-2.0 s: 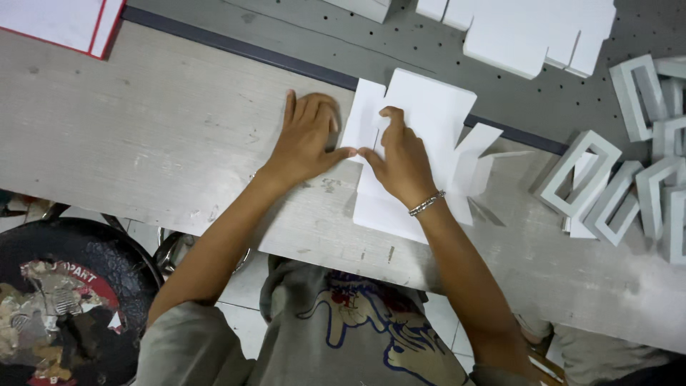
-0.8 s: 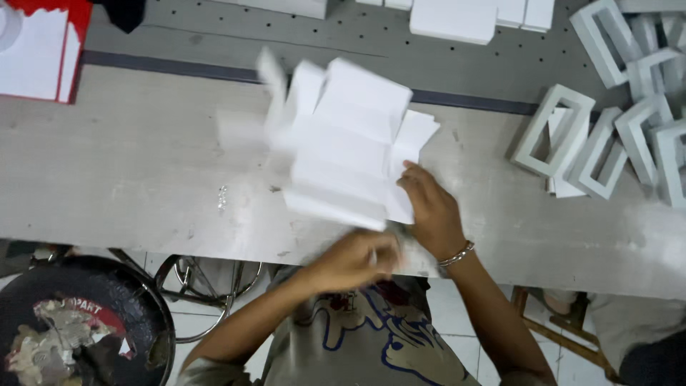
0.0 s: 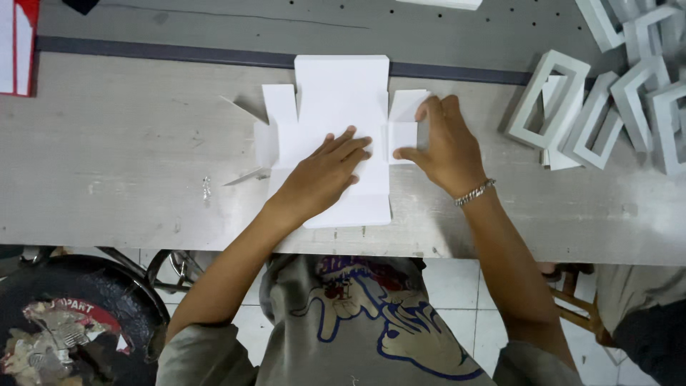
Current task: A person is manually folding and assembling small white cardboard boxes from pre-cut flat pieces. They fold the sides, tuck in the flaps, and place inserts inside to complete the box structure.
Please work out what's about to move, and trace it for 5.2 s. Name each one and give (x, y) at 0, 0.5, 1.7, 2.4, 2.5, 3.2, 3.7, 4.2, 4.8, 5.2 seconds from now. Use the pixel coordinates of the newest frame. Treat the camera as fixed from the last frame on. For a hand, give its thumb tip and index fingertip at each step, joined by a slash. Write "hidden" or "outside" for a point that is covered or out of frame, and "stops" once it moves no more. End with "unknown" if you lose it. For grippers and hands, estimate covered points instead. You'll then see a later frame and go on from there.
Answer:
white cardboard box: (343, 143) (316, 141) (323, 151) (356, 155) (361, 154) stops
left hand: (353, 179)/(365, 161) (306, 190)/(312, 159) (226, 179)/(194, 162) (282, 211)/(290, 170) (278, 213)/(292, 175) (291, 185)/(305, 176) (347, 173)/(347, 170) (342, 176)/(349, 177) (334, 173)/(336, 178) (337, 172)/(348, 180)
right hand: (399, 157)/(419, 125) (356, 229)/(350, 187) (456, 139)/(463, 125) (405, 244)/(401, 198) (414, 218)/(399, 192) (422, 191)/(417, 181) (377, 182)/(378, 170) (376, 179)/(375, 170) (375, 179)/(372, 175) (374, 181)/(375, 179)

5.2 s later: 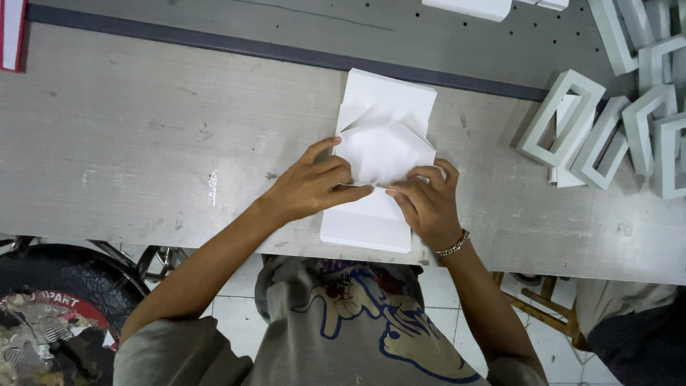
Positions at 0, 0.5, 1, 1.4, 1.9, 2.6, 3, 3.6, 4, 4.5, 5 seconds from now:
white cardboard box: (381, 161) (380, 160) (382, 163) (382, 158) (386, 149) (387, 140) (382, 131) (402, 113) (389, 134) (397, 141) (399, 135)
left hand: (353, 179)/(366, 189) (353, 183)/(367, 186) (317, 203)/(363, 186) (335, 189)/(363, 171) (336, 184)/(351, 170) (337, 165)/(340, 160) (365, 179)/(375, 170) (395, 178)/(384, 156) (390, 197)/(369, 175) (398, 203)/(388, 178) (405, 203)/(382, 180)
right hand: (388, 189)/(390, 187) (388, 187)/(386, 188) (407, 236)/(387, 188) (413, 196)/(403, 172) (407, 182)/(406, 175) (394, 180)/(403, 174) (386, 173)/(397, 171) (409, 187)/(408, 161) (413, 172)/(408, 181) (415, 194)/(396, 190) (409, 202)/(411, 200)

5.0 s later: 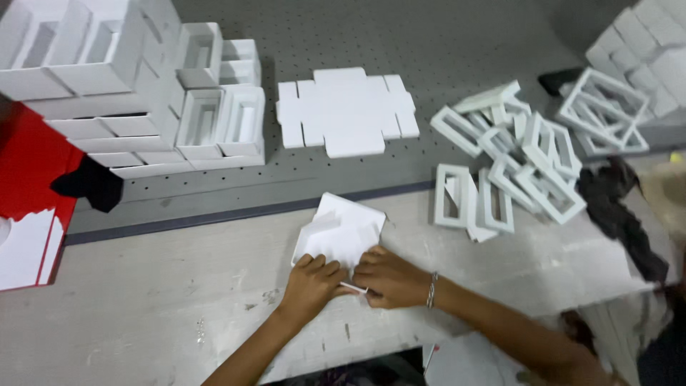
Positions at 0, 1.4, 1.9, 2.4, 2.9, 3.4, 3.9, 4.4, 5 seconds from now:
white cardboard box: (338, 242) (330, 243) (332, 248) (335, 249) (332, 249) (330, 246) (336, 252) (336, 252) (340, 266)
left hand: (361, 293)/(338, 281) (346, 282)/(342, 275) (319, 301)/(315, 284) (322, 291)/(327, 288) (335, 319)/(331, 299) (343, 309)/(335, 288) (310, 296)/(320, 282) (338, 300)/(339, 287) (328, 295)/(325, 288)
right hand: (366, 291)/(366, 289) (348, 285)/(351, 276) (328, 305)/(332, 296) (334, 303)/(341, 297) (335, 305)/(341, 293) (339, 300)/(342, 288) (370, 287)/(367, 283) (351, 295)/(353, 287) (372, 257)/(361, 254)

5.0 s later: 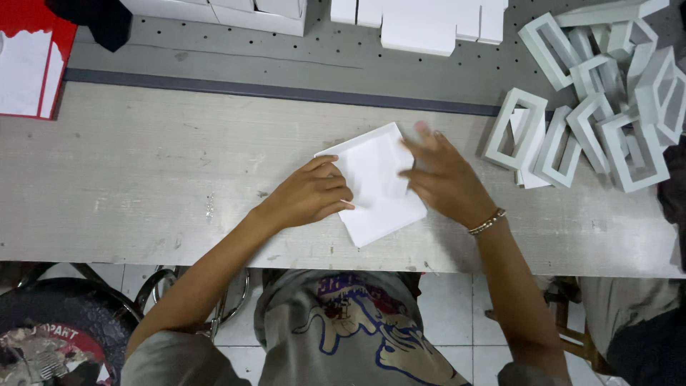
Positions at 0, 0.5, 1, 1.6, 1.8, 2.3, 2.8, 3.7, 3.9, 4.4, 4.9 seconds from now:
white cardboard box: (371, 177) (364, 172) (361, 168) (362, 168) (362, 167) (362, 168) (365, 152) (361, 159) (363, 160) stops
left hand: (351, 204)/(349, 196) (347, 181)/(345, 178) (343, 177)/(345, 174) (344, 181)/(343, 180) (336, 181)/(344, 178) (311, 187)/(342, 177) (328, 175)/(343, 153) (324, 183)/(332, 170) (325, 187)/(333, 171) (336, 188)/(333, 171) (334, 181)/(338, 176)
right hand: (408, 176)/(397, 170) (379, 180)/(382, 179) (379, 180)/(380, 180) (376, 180)/(374, 179) (375, 189)/(375, 184) (396, 217)/(374, 177) (391, 175)/(391, 161) (385, 185)/(384, 172) (386, 188)/(385, 174) (371, 184)/(379, 179) (367, 185)/(368, 183)

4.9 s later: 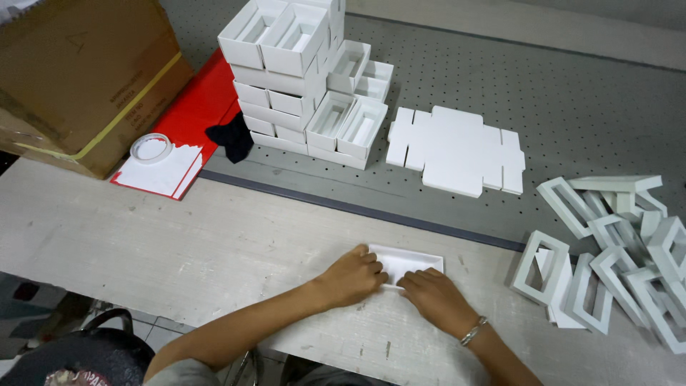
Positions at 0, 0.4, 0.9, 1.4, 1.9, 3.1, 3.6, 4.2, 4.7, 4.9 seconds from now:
white cardboard box: (405, 268) (411, 273) (414, 279) (415, 282) (414, 282) (390, 263) (391, 265) (402, 269) (405, 277) (405, 277)
left hand: (374, 284)/(377, 279) (378, 305)/(381, 294) (386, 294)/(390, 302) (386, 338)/(389, 315) (394, 344)/(395, 314) (392, 323)/(392, 300) (376, 282)/(373, 237) (383, 289)/(381, 251) (383, 290)/(379, 258) (382, 291)/(378, 256)
right hand: (402, 292)/(403, 291) (387, 311)/(388, 300) (393, 320)/(392, 313) (394, 324)/(398, 320) (394, 325)/(399, 318) (403, 305)/(402, 296) (411, 297)/(431, 262) (468, 291)/(476, 274) (553, 319)/(557, 324) (548, 314)/(564, 318)

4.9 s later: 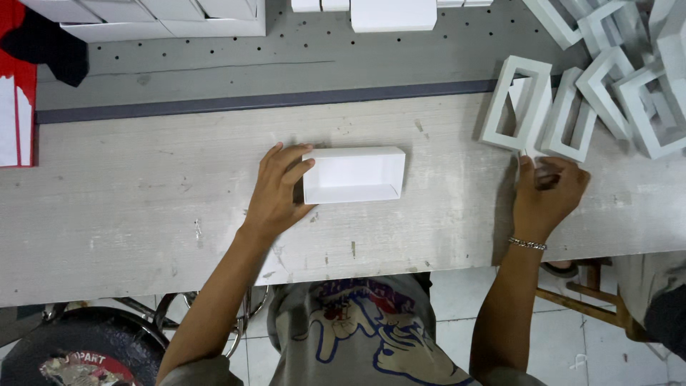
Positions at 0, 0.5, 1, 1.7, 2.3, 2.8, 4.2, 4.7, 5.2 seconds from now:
white cardboard box: (353, 175) (354, 176) (364, 212) (360, 195) (364, 196) (364, 200) (359, 195) stops
left hand: (331, 196)/(311, 163) (331, 196)/(310, 158) (332, 214)/(329, 170) (329, 235)/(326, 227) (329, 236)/(329, 225) (331, 228)/(327, 234) (320, 225)/(324, 223) (305, 228)/(314, 219) (331, 250)/(327, 224)
right hand: (524, 158)/(541, 159) (524, 158)/(554, 153) (441, 229)/(439, 183) (355, 230)/(354, 221) (359, 226)/(356, 220) (355, 225)/(356, 225) (333, 235)/(337, 211) (332, 237)/(334, 210) (333, 240)/(342, 218)

